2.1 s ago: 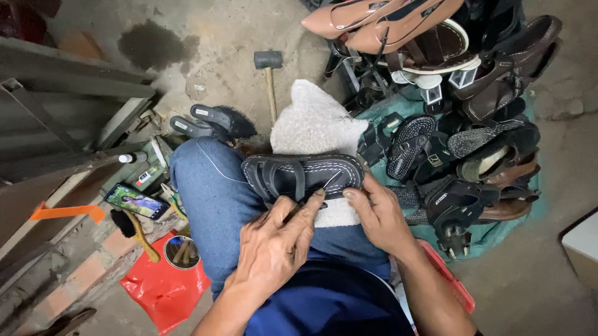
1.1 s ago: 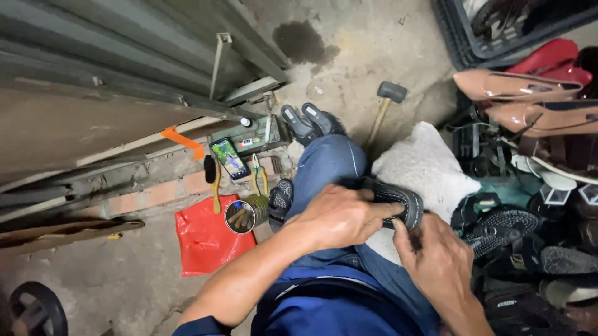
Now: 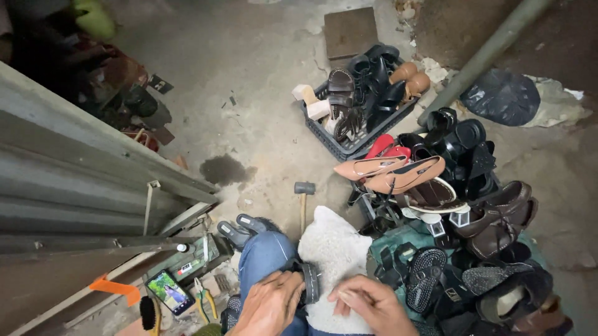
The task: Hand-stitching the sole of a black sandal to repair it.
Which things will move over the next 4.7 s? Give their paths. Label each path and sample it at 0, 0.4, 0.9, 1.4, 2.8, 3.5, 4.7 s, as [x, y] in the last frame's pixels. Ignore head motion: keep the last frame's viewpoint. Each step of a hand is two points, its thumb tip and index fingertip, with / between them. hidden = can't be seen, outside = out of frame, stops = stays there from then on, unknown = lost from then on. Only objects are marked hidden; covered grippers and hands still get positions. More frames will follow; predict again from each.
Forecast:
black sandal with white stitching: [308, 282] [307, 284] [302, 287] [305, 281] [321, 276] [302, 281] [315, 270]
stitching awl: hidden hidden [266, 302] [291, 293] [223, 334] hidden hidden
white thread: hidden hidden [293, 287] [299, 275] [273, 305] [295, 285] [325, 273]
left hand: [303, 285]/[297, 291] [303, 292]/[298, 290] [280, 305]/[263, 311] [303, 292]/[303, 280] outside [272, 299]/[275, 278] [313, 283]/[323, 274]
right hand: [341, 294]/[333, 298] [325, 295]/[320, 274] [337, 303]/[321, 297] [316, 319]/[320, 270] [342, 294]/[343, 251] [383, 274]/[384, 272] [328, 285]/[344, 296]

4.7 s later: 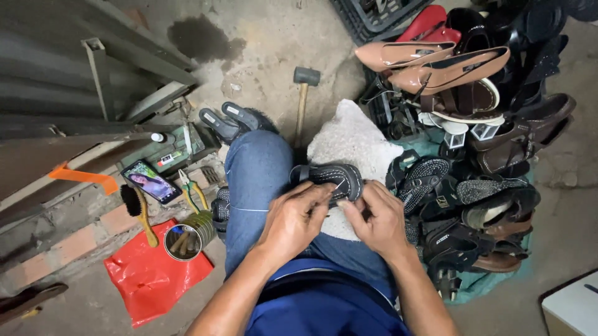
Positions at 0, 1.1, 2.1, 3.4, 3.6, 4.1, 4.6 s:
black sandal with white stitching: [327, 182] [351, 186] [344, 193] [327, 199] stops
white thread: [338, 187] [309, 178] hidden [334, 179] [347, 190] [343, 182] [340, 174]
left hand: [325, 198]/[338, 188] [334, 202]/[349, 194] [332, 184]/[344, 183] [312, 178]/[309, 192] [314, 181]/[312, 189] [308, 185]/[308, 183] [315, 182]/[312, 189]
right hand: [341, 200]/[356, 211] [369, 191]/[368, 195] [346, 190]/[367, 200] [342, 193]/[335, 190] [364, 197]/[353, 190] [360, 207]/[356, 201] [348, 180]/[340, 169]

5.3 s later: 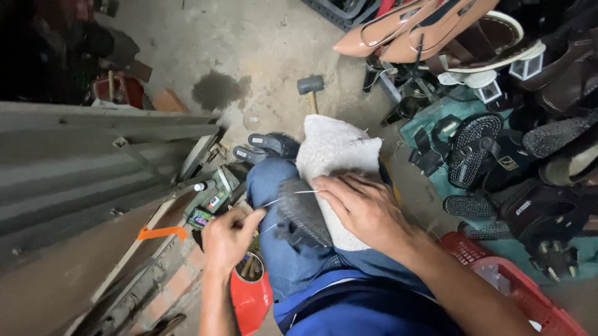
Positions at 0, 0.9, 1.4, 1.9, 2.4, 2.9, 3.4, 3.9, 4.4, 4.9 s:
black sandal with white stitching: [303, 213] [302, 215] [315, 206] [322, 202] [323, 202] [322, 201] [332, 202] [321, 201] [329, 197] [333, 201]
stitching awl: [250, 222] [277, 211] hidden hidden hidden hidden [311, 199] [329, 226] [307, 218] [285, 209]
white thread: [299, 192] [315, 192] [314, 192] [324, 190] [309, 195] [251, 242] [328, 208] [342, 187] [335, 191] [303, 198]
left hand: [264, 215]/[247, 231] [289, 208]/[293, 203] [305, 197]/[302, 203] [304, 191]/[304, 195] [303, 208]/[294, 176] [147, 299]/[147, 300] [319, 208]/[314, 194] [316, 217]/[331, 203] [317, 215]/[333, 203] [282, 219]/[290, 201]
right hand: [321, 191]/[312, 182] [335, 214]/[335, 175] [329, 210]/[325, 165] [337, 206]/[333, 161] [338, 204]/[333, 158] [337, 203]/[333, 157] [351, 207]/[350, 184] [392, 157]/[406, 176] [343, 207]/[357, 196] [350, 201]/[363, 202]

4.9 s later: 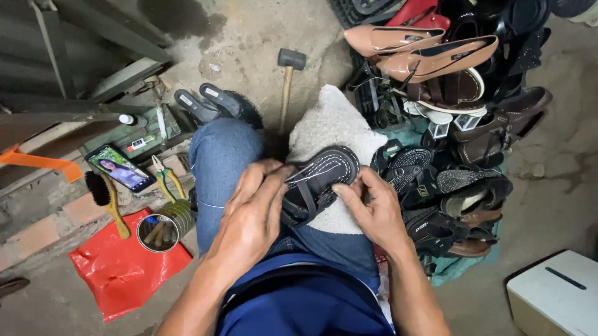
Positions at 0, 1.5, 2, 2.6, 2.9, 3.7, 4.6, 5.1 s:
black sandal with white stitching: [320, 183] [326, 173] [303, 188] [318, 184] [318, 185] [314, 178] [295, 185] [303, 188]
stitching awl: [288, 177] hidden hidden hidden hidden hidden [245, 192] [283, 184]
white thread: [313, 171] hidden [306, 170] [330, 166] [329, 164] [327, 169] [284, 173] [302, 167]
left hand: [283, 186]/[295, 170] [315, 196]/[331, 170] [266, 183]/[287, 173] [301, 176]/[297, 172] [304, 175]/[299, 173] [304, 174]/[298, 167] [265, 188]/[253, 203] [300, 180]/[293, 190]
right hand: [339, 188]/[349, 191] [332, 188]/[348, 194] [392, 165]/[393, 173] [343, 172]/[338, 173] [345, 181]/[341, 163] [333, 179]/[328, 163] [377, 208]/[378, 191] [310, 215]/[331, 167]

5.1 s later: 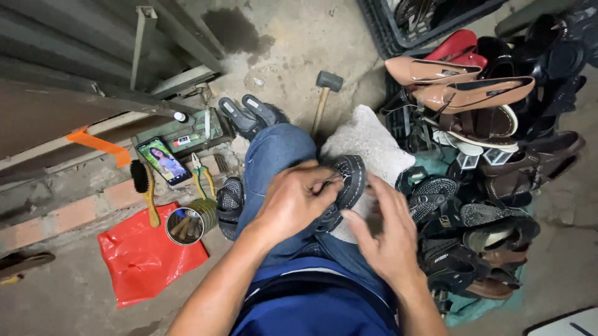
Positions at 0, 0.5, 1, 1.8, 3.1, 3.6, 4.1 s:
black sandal with white stitching: [341, 191] [343, 186] [347, 185] [346, 186] [336, 192] [343, 190] [354, 185]
stitching awl: [322, 186] [334, 178] [330, 183] [322, 182] [165, 224] [327, 193] [353, 196]
white thread: [342, 172] [347, 173] [352, 172] [352, 171] [271, 196] [348, 182] [268, 192]
left hand: [339, 183]/[331, 192] [353, 184]/[351, 182] [348, 188]/[341, 193] [344, 183]/[334, 201] [179, 223]/[178, 219] [337, 190]/[345, 186] [347, 191]/[359, 190]
right hand: [345, 218]/[369, 175] [348, 197]/[357, 175] [350, 196]/[358, 175] [349, 197]/[358, 176] [403, 190]/[399, 197] [377, 189]/[376, 194] [358, 197]/[375, 199]

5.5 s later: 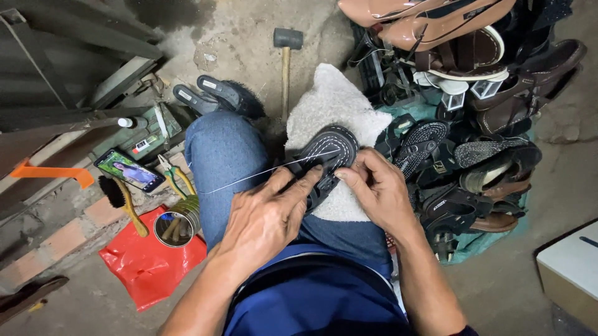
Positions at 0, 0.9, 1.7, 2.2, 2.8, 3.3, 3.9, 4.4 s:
black sandal with white stitching: [322, 165] [322, 159] [311, 182] [315, 182] [291, 181] [285, 180] [292, 178] [301, 170]
stitching awl: hidden hidden hidden hidden [247, 176] [239, 185] [264, 193] hidden
white thread: [271, 170] [318, 151] [325, 165] [329, 163] [301, 160] [275, 164] [287, 166] [312, 158]
left hand: [299, 201]/[318, 165] [316, 179]/[328, 166] [294, 176]/[304, 170] [305, 169]/[302, 178] [272, 171]/[242, 185] [258, 187]/[241, 201] [275, 194]/[287, 188] [293, 163]/[296, 160]
right hand: [341, 171]/[356, 181] [327, 172]/[346, 176] [333, 173]/[322, 166] [342, 167]/[329, 157] [327, 165]/[315, 144] [356, 188]/[337, 190] [304, 192]/[317, 150] [313, 186]/[327, 140]

